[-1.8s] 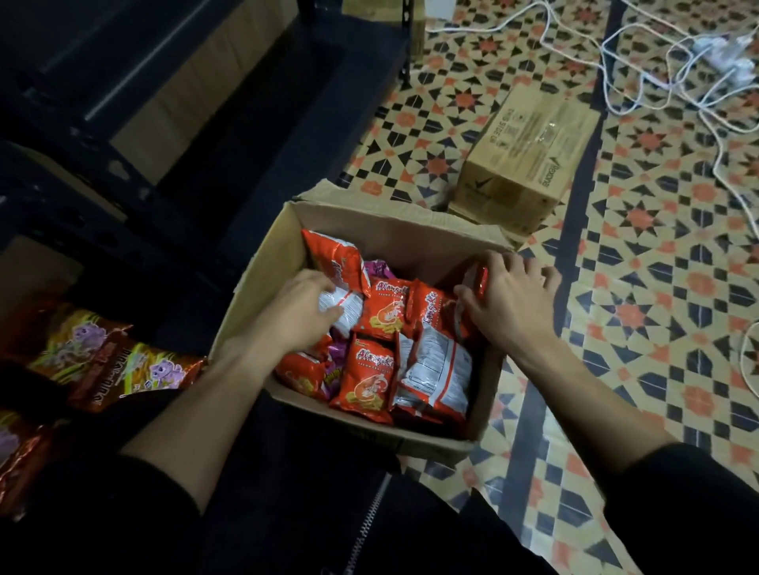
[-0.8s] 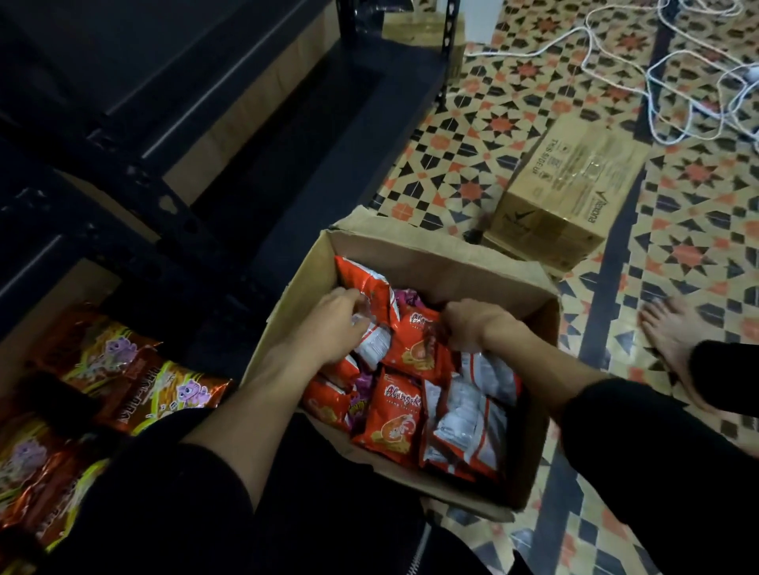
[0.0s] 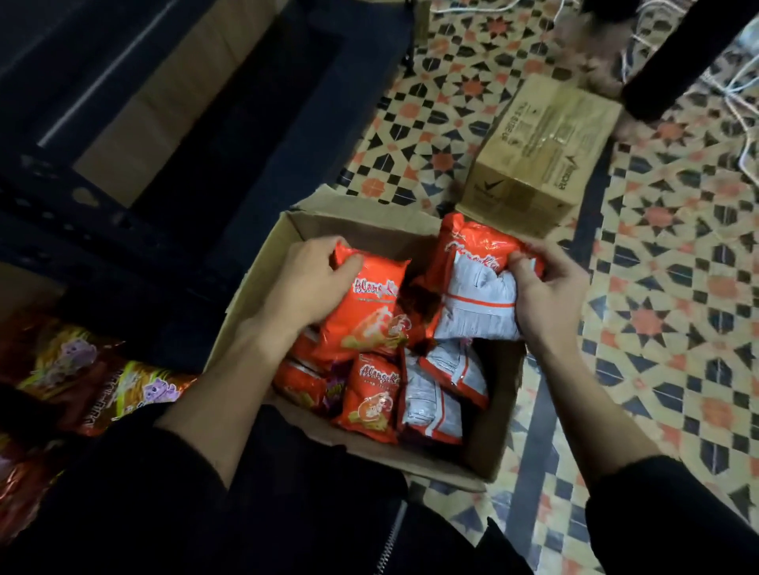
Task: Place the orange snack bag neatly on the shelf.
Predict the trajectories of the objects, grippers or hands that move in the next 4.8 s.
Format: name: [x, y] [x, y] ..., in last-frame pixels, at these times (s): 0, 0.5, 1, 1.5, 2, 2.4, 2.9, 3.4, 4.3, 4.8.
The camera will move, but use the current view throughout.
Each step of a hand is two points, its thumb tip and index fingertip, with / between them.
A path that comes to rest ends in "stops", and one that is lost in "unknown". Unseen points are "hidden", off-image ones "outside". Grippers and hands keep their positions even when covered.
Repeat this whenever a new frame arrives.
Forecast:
orange snack bag: [362, 302] [442, 430] [415, 430] [293, 424] outside hidden hidden hidden hidden hidden
orange snack bag: [429, 401] [422, 386] [416, 373] [298, 340] hidden hidden hidden hidden hidden hidden
orange snack bag: [477, 299] [484, 312] [477, 335] [402, 423] hidden hidden hidden hidden hidden hidden
orange snack bag: [472, 245] [461, 254] [448, 264] [386, 277] hidden hidden hidden hidden hidden hidden
left hand: [360, 254]/[349, 270] [437, 379]/[428, 386] [410, 381]/[387, 386] [278, 364]/[281, 384] outside unknown
right hand: [516, 256]/[513, 238] [497, 257]/[490, 245] [481, 263]/[473, 249] [421, 265]/[413, 247] outside unknown

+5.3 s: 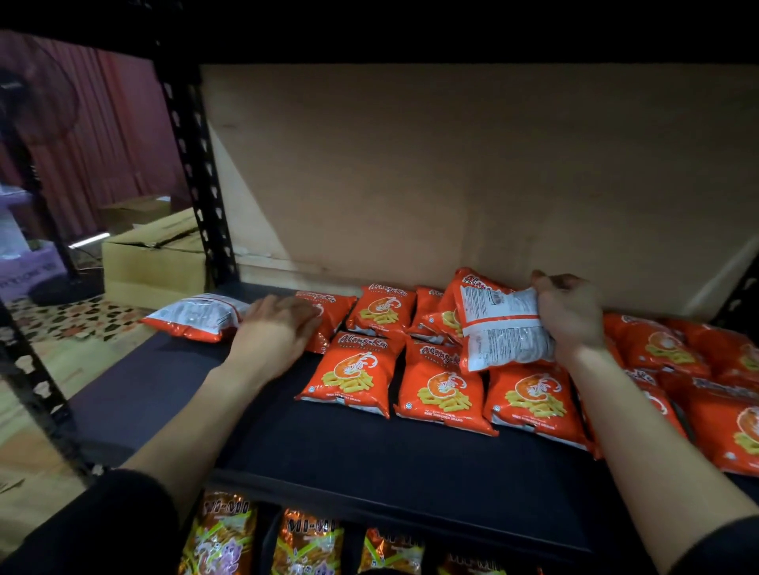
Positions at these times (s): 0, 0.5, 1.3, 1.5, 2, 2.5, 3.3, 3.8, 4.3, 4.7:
orange snack bag: [318, 318] [325, 297] [329, 298] [313, 308] stops
orange snack bag: [504, 326] [490, 323] [475, 333] [472, 334] [448, 328] [402, 340] [264, 322] [270, 351] [286, 357] [288, 360]
orange snack bag: [474, 290] [472, 279] [473, 283] [476, 285] [476, 313] stops
left hand: [317, 320]/[313, 315] [340, 318]/[336, 291] [335, 304]/[334, 277] [371, 296]/[367, 290] [422, 348]/[425, 314] [392, 343]/[394, 290] [242, 332]/[228, 341] [246, 327]/[201, 373] [277, 347]/[288, 331] [293, 359]/[286, 337]
right hand: [532, 271]/[529, 286] [514, 263]/[507, 278] [505, 272]/[499, 294] [508, 277]/[511, 299] [530, 278]/[504, 297] [428, 331]/[428, 309] [399, 365]/[402, 342] [379, 365]/[382, 339] [362, 375]/[365, 342] [364, 374]/[365, 346]

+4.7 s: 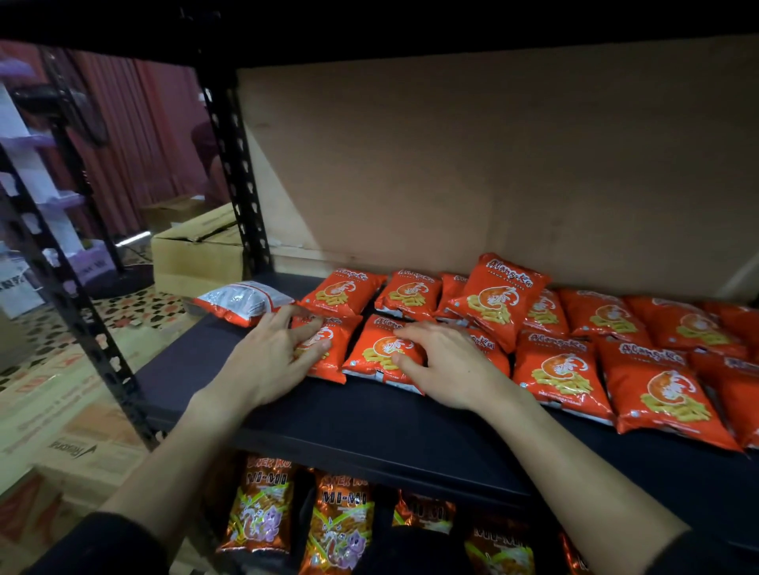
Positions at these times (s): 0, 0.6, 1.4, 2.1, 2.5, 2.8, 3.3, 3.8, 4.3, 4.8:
orange snack bag: [342, 292] [342, 292] [357, 284] [348, 287] stops
orange snack bag: [243, 302] [243, 302] [243, 302] [240, 297] [280, 249] [281, 264] [276, 272] [280, 290] [288, 288] [299, 279]
left hand: [327, 338]/[320, 320] [336, 338]/[328, 312] [348, 289]/[345, 282] [297, 309]/[268, 285] [272, 255]/[262, 244] [264, 261]/[266, 266] [237, 256]/[243, 256] [267, 248]/[270, 245] [294, 288]/[284, 280] [299, 285]/[299, 273]
right hand: [393, 353]/[393, 328] [390, 354]/[391, 325] [422, 303]/[405, 297] [390, 297]/[397, 290] [374, 305]/[383, 292] [372, 305]/[384, 296] [372, 305]/[383, 296] [372, 306]/[382, 293] [370, 305]/[382, 294] [369, 307]/[382, 300]

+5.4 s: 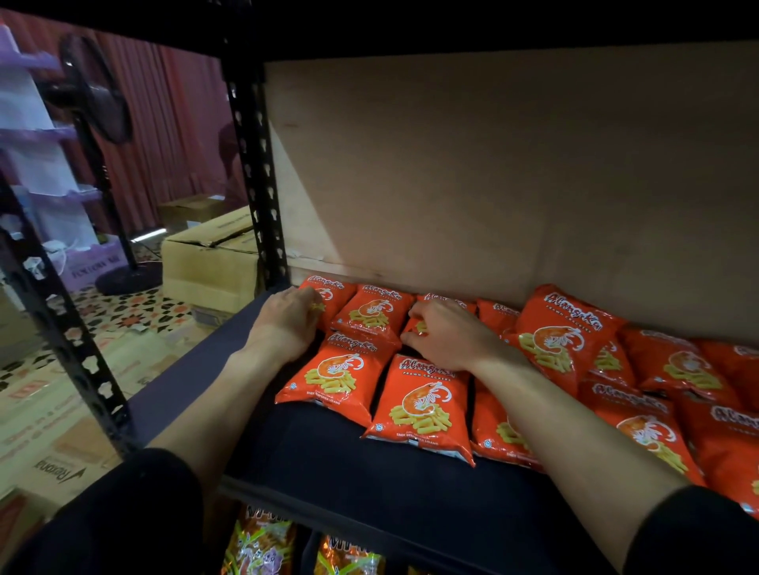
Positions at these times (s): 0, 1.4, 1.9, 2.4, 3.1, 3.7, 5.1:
orange snack bag: [561, 339] [527, 330] [322, 333] [246, 344] [282, 348] [251, 358] [251, 358]
left hand: [317, 309]/[317, 301] [470, 316]/[450, 306] [296, 309]/[301, 311] [225, 323]/[227, 339] [304, 338]/[303, 329] [359, 394]/[343, 354] [385, 408]/[378, 397]
right hand: [401, 333]/[412, 322] [519, 322]/[546, 277] [438, 399]/[437, 359] [431, 395]/[435, 357] [435, 393]/[440, 376] [433, 397]/[432, 362] [572, 496]/[568, 447]

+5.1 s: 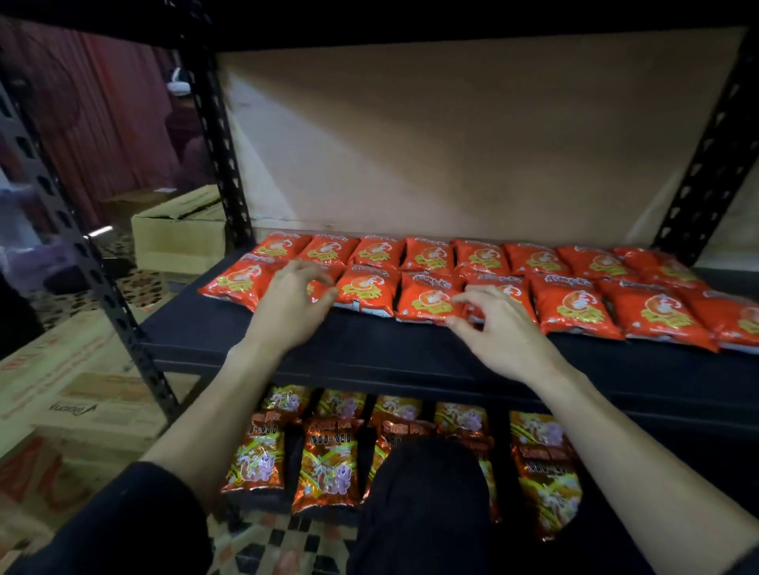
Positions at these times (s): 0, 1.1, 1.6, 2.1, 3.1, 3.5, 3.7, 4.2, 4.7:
left hand: [335, 290]/[331, 287] outside outside outside outside outside outside outside outside
right hand: [447, 317]/[450, 298] outside outside outside outside outside outside outside outside

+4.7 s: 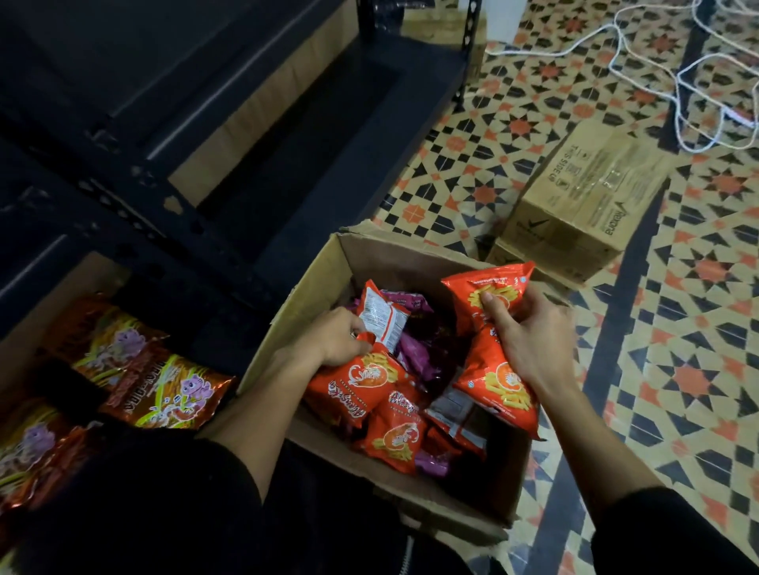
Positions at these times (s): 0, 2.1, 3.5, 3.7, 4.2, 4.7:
orange snack bag: [487, 294] outside hidden hidden hidden hidden
orange snack bag: [498, 379] outside outside outside outside outside
orange snack bag: [359, 383] outside outside outside outside outside

